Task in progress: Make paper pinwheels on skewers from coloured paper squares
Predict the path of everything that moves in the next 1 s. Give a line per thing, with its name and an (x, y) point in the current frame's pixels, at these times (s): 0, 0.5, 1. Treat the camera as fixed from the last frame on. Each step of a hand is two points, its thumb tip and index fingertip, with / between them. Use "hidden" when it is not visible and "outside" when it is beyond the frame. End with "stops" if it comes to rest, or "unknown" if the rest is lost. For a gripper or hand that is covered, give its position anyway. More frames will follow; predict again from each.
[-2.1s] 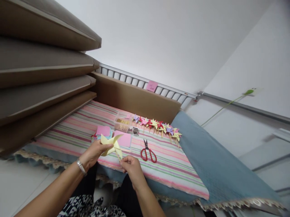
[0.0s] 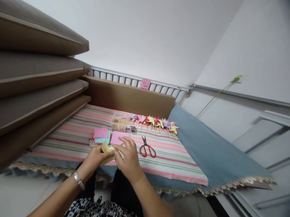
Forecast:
right hand: (116, 150)/(113, 145) (121, 149)/(119, 144) (118, 154)/(115, 147)

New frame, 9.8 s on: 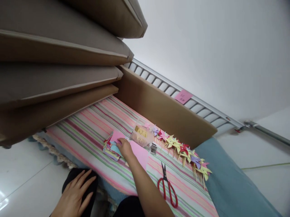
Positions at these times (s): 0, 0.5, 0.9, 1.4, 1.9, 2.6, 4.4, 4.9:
pink paper square with diagonal slits: (118, 137) (124, 136) (122, 151) (115, 164) (125, 183) (106, 172) (98, 183) (99, 184)
red-handled scissors: (166, 184) (166, 184) (166, 184) (166, 184) (166, 184) (166, 182) outside outside
left hand: (91, 192)/(96, 177) (94, 191)/(98, 174) (128, 173)/(131, 164) (121, 180)/(122, 177) (137, 213)/(140, 205) (118, 190)/(117, 178) outside/(101, 210) outside
right hand: (117, 143)/(117, 139) (130, 135)/(128, 133) (134, 160)/(130, 155) (134, 207)/(131, 196) outside/(148, 193) (160, 188)/(160, 183) outside outside

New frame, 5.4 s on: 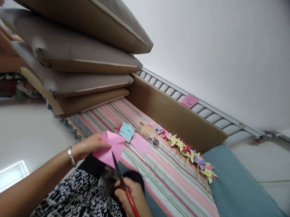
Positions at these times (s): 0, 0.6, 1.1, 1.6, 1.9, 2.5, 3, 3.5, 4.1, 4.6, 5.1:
pink paper square with diagonal slits: (111, 148) (112, 153) (123, 159) (119, 151) (116, 148) (117, 151) (117, 152) (116, 149) (125, 174) (127, 160) (120, 152)
red-handled scissors: (124, 186) (146, 185) (144, 161) (138, 167) (133, 193) (133, 195) (133, 194) (133, 199) (144, 167) (144, 165) (137, 190)
left hand: (113, 147)/(115, 146) (113, 152)/(114, 153) (124, 157)/(124, 159) (122, 149)/(122, 149) (118, 148)/(119, 147) (118, 151)/(120, 150) (119, 152)/(121, 151) (117, 149)/(119, 148) (127, 174)/(130, 173) (128, 158)/(130, 156) (124, 151)/(124, 148)
right hand: (114, 190)/(115, 189) (137, 183)/(138, 167) (135, 159)/(137, 149) (130, 164)/(133, 155) (126, 197)/(124, 187) (125, 200)/(123, 195) (124, 198)/(123, 193) (127, 206)/(124, 198) (135, 169)/(137, 156) (136, 160)/(140, 152) (128, 188)/(128, 176)

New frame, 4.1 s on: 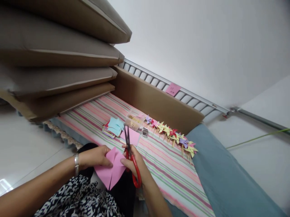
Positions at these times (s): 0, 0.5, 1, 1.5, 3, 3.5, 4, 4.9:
pink paper square with diagonal slits: (111, 167) (113, 153) (105, 147) (107, 148) (114, 166) (116, 152) (106, 150) (107, 150)
red-handled scissors: (130, 156) (131, 154) (126, 178) (125, 185) (134, 158) (137, 157) (129, 180) (126, 188)
left hand: (113, 166)/(117, 165) (113, 151)/(117, 149) (108, 145)/(110, 143) (110, 147)/(111, 146) (117, 165)/(120, 162) (116, 152)/(119, 151) (110, 147)/(111, 146) (111, 149)/(112, 146)
right hand: (122, 160)/(123, 148) (123, 151)/(127, 143) (117, 179)/(116, 168) (117, 189)/(116, 185) (124, 161)/(125, 148) (126, 154)/(130, 146) (118, 179)/(118, 170) (117, 193)/(115, 189)

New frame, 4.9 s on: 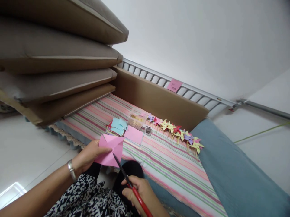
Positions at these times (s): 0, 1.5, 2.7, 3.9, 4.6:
pink paper square with diagonal slits: (111, 149) (105, 144) (112, 145) (112, 146) (110, 144)
red-handled scissors: (131, 186) hidden (166, 162) stops
left hand: (114, 149)/(116, 145) (109, 143)/(110, 139) (115, 145)/(116, 140) (113, 145)/(115, 141) (113, 144)/(114, 140)

